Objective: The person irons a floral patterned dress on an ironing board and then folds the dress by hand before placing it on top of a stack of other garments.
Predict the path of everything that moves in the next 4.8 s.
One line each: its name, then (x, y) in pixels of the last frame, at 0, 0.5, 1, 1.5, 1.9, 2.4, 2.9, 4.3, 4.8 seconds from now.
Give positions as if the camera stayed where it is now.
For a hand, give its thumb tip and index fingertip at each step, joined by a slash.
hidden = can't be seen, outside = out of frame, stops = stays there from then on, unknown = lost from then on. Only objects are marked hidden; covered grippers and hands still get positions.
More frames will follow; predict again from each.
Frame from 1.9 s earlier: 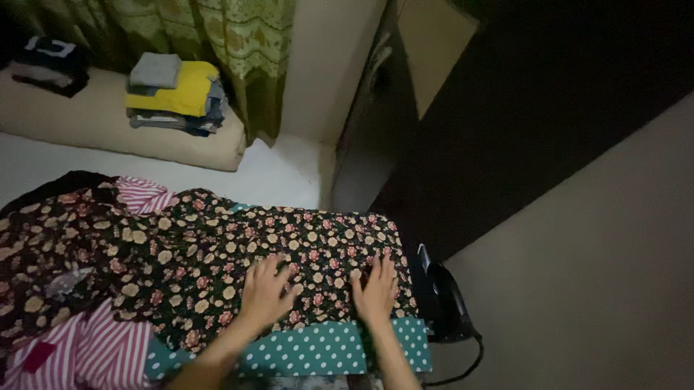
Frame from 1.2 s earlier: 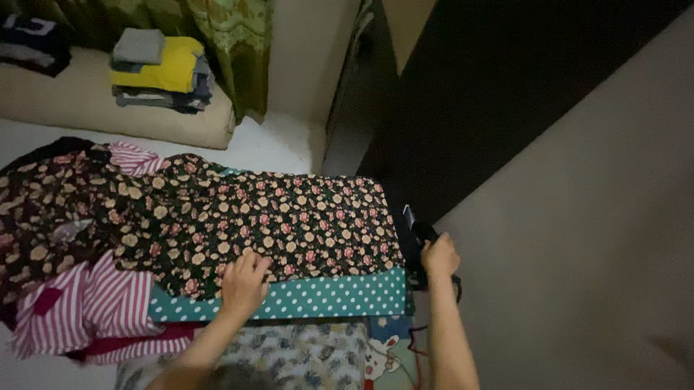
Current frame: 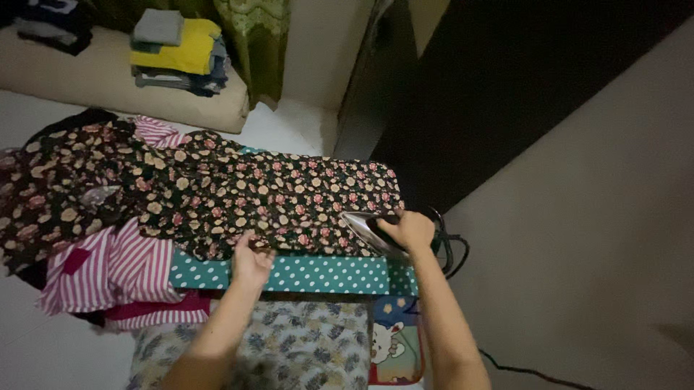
black and silver clothes iron: (380, 233) (372, 252) (305, 254) (393, 244) (330, 244) (335, 242) (389, 239) (322, 240) (369, 231)
left hand: (249, 230)/(256, 234) (239, 242)/(239, 274) (235, 249)/(226, 268) (234, 247)/(227, 268) (209, 232)/(213, 229) (180, 241)/(196, 228) (239, 214)/(233, 226) (239, 233)/(226, 250) (243, 230)/(225, 235)
right hand: (377, 222)/(396, 217) (372, 252)/(387, 239) (301, 255)/(323, 238) (385, 238)/(404, 227) (325, 242)/(347, 232) (326, 234)/(355, 232) (382, 224)/(408, 229) (320, 229)/(343, 239) (366, 211)/(386, 221)

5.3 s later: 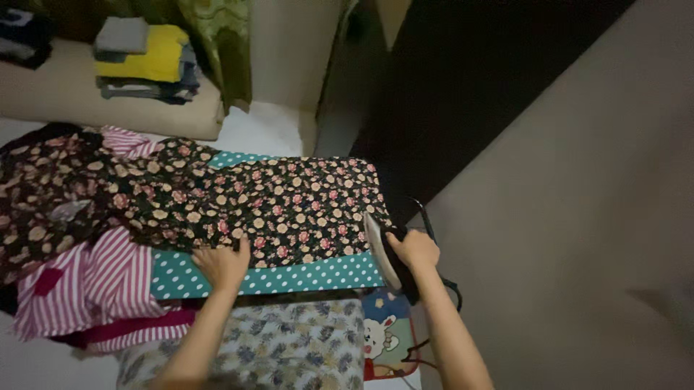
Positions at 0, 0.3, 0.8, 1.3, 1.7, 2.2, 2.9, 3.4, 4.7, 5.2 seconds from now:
black and silver clothes iron: (390, 253) (431, 233) (418, 229) (426, 234) (426, 234) (417, 227) (431, 210) (333, 249) (276, 209) (371, 227)
black floral garment: (252, 211) (252, 213) (256, 218) (257, 217) (268, 238) (258, 242) (271, 243) (264, 252) (252, 242) (252, 242)
left hand: (245, 237)/(218, 237) (245, 239)/(220, 240) (245, 237)/(226, 243) (237, 244)/(223, 242) (211, 263)/(206, 262) (233, 288)/(202, 305) (256, 215)/(255, 208) (256, 211)/(251, 200) (222, 197)/(221, 183) (289, 234)/(277, 204)
right hand: (387, 235)/(410, 244) (424, 217)/(443, 227) (412, 208)/(430, 217) (375, 251)/(373, 250) (376, 290)/(378, 290) (405, 223)/(419, 213) (428, 192)/(449, 204) (335, 257)/(343, 237) (268, 205)/(296, 202) (363, 218)/(387, 215)

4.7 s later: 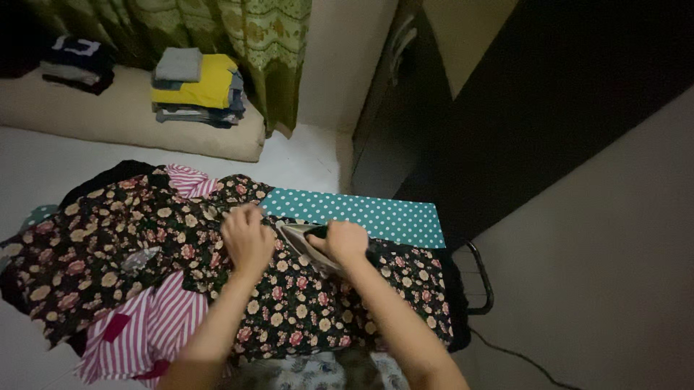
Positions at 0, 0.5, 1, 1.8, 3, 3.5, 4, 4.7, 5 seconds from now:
black and silver clothes iron: (317, 245) (411, 265) (344, 253) (303, 265) (311, 263) (334, 302) (410, 281) (474, 269) (463, 270)
left hand: (261, 227)/(261, 213) (325, 267)/(313, 234) (278, 233)/(266, 210) (246, 212)/(240, 201) (244, 272)/(235, 262) (270, 274)/(264, 270) (353, 278)/(345, 248) (339, 267)/(328, 243) (332, 268)/(322, 246)
right hand: (306, 237)/(333, 234) (402, 254)/(425, 251) (335, 246)/(361, 241) (301, 262)/(329, 254) (307, 248)/(337, 247) (332, 288)/(355, 276) (401, 259)/(427, 266) (463, 247)/(484, 262) (452, 247)/(472, 255)

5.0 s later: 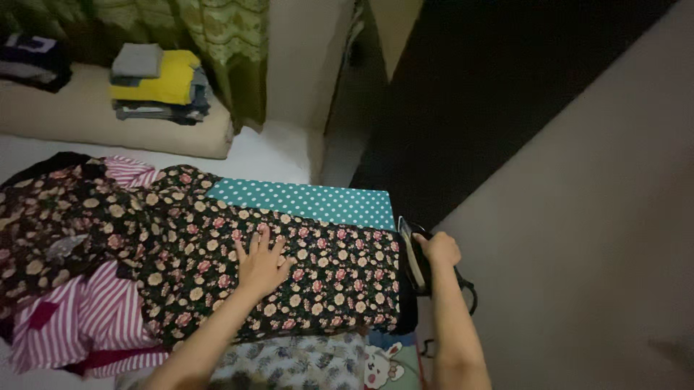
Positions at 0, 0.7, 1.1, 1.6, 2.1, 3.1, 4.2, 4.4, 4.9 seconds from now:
black floral garment: (244, 269) (244, 269) (252, 270) (248, 277) (185, 226) (250, 227) (255, 221) (264, 192) (245, 83)
left hand: (290, 262)/(281, 240) (248, 274)/(238, 263) (205, 275)/(191, 266) (194, 272)/(194, 276) (196, 262)/(182, 247) (242, 263)/(238, 247) (201, 242)/(207, 220) (176, 170)/(163, 153) (148, 47)/outside
right hand: (414, 236)/(436, 244) (352, 245)/(354, 230) (357, 238)/(360, 232) (343, 250)/(339, 243) (266, 245)/(284, 253) (358, 204)/(364, 200) (346, 245)/(349, 232) (354, 157)/(357, 153) (395, 75)/(385, 41)

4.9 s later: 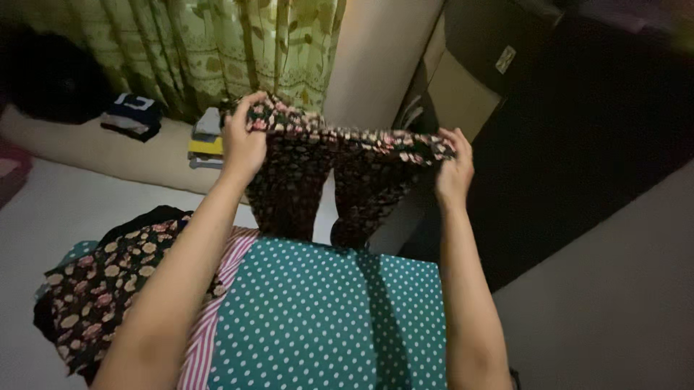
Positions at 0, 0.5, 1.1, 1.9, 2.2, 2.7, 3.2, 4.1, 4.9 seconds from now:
black floral garment: (336, 168) (314, 291) (307, 338) (305, 327) (310, 323) (313, 323) (314, 323) (313, 320) (314, 307)
left hand: (254, 132)/(259, 99) (260, 312)/(261, 302) outside (320, 297)/(311, 279) (321, 297)/(309, 283) (321, 286)/(312, 281) (312, 291)/(303, 285) (319, 283)/(304, 271) (308, 245)/(304, 240)
right hand: (450, 161)/(443, 134) (407, 309)/(400, 314) outside (389, 301)/(387, 305) (394, 308)/(390, 310) (398, 296)/(386, 303) (418, 308)/(426, 308) (404, 299)/(409, 295) (415, 261)/(406, 260)

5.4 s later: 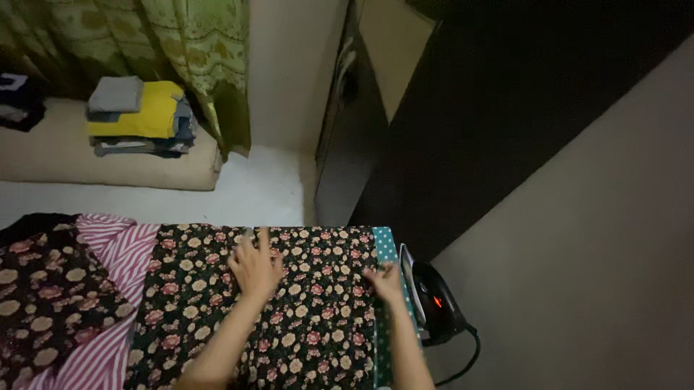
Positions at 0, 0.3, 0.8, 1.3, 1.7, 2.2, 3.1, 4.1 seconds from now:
black and silver clothes iron: (430, 299) (430, 299) (419, 283) (393, 287) (321, 319) (306, 337) (283, 310) (255, 341)
black floral garment: (255, 305) (255, 305) (255, 305) (255, 305) (255, 305) (255, 305) (269, 309) (261, 298)
left hand: (278, 257)/(262, 225) (293, 299)/(281, 270) (249, 279)/(244, 262) (250, 285)/(247, 270) (258, 293)/(255, 284) (243, 280)/(236, 269) (186, 312)/(175, 316) (156, 307)/(132, 304)
right hand: (367, 268)/(382, 263) (370, 305)/(385, 296) (422, 275)/(440, 272) (396, 273)/(421, 269) (322, 309)/(342, 301) (307, 336)/(321, 315) (274, 301)/(301, 288) (247, 341)/(276, 327)

